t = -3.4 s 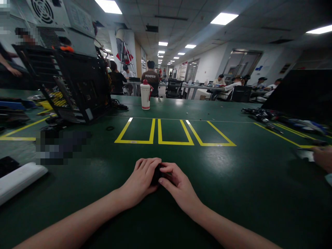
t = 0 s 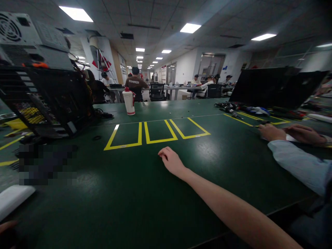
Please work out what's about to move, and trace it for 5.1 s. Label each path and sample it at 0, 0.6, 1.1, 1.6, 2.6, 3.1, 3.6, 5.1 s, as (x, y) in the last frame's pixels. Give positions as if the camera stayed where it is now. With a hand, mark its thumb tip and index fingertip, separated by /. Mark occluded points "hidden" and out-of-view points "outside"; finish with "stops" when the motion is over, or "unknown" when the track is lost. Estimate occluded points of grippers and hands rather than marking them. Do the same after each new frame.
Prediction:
black computer mouse: hidden hidden (99, 180) (147, 147) (144, 153) (144, 154) stops
right hand: (163, 156)/(158, 156) (160, 161)/(156, 161) (153, 162)/(148, 163) (149, 147)/(149, 143) (148, 153)/(148, 146) (149, 156)/(147, 148) (149, 152)/(147, 147) (150, 155)/(149, 148)

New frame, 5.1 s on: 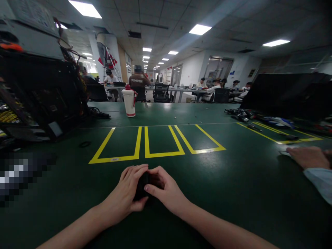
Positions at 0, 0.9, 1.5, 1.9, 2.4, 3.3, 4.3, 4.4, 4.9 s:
black computer mouse: (142, 185) (143, 184) (143, 182) (142, 184) (140, 185) (140, 185) (140, 185) (140, 185) (133, 204)
left hand: (142, 195)/(150, 169) (143, 195)/(149, 167) (143, 193)/(150, 166) (144, 196)/(150, 167) (143, 196)/(149, 168) (144, 198)/(149, 168) (143, 198)/(149, 168) (144, 198)/(149, 169) (138, 219)/(142, 181)
right hand: (147, 188)/(147, 175) (148, 181)/(148, 173) (149, 180)/(149, 171) (149, 181)/(148, 176) (147, 189)/(146, 178) (146, 189)/(145, 177) (147, 188)/(146, 176) (147, 189)/(145, 177) (140, 208)/(140, 191)

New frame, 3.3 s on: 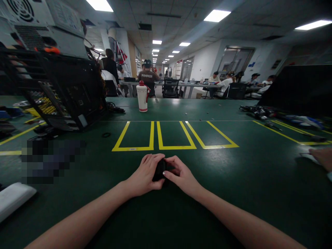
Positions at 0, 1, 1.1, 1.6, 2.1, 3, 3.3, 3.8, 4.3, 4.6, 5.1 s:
black computer mouse: (160, 169) (160, 169) (160, 170) (156, 183) (155, 188) stops
left hand: (163, 180)/(167, 156) (163, 180)/(168, 157) (163, 180)/(167, 157) (160, 195)/(163, 166) (159, 201)/(161, 167) (158, 202)/(164, 175) stops
right hand: (166, 173)/(164, 163) (166, 172)/(165, 163) (166, 173)/(164, 163) (163, 186)/(161, 173) (162, 193)/(161, 182) (161, 200)/(160, 182) (162, 193)/(161, 180) (162, 192)/(162, 180) (163, 192)/(162, 181) (162, 198)/(161, 182) (162, 199)/(161, 182)

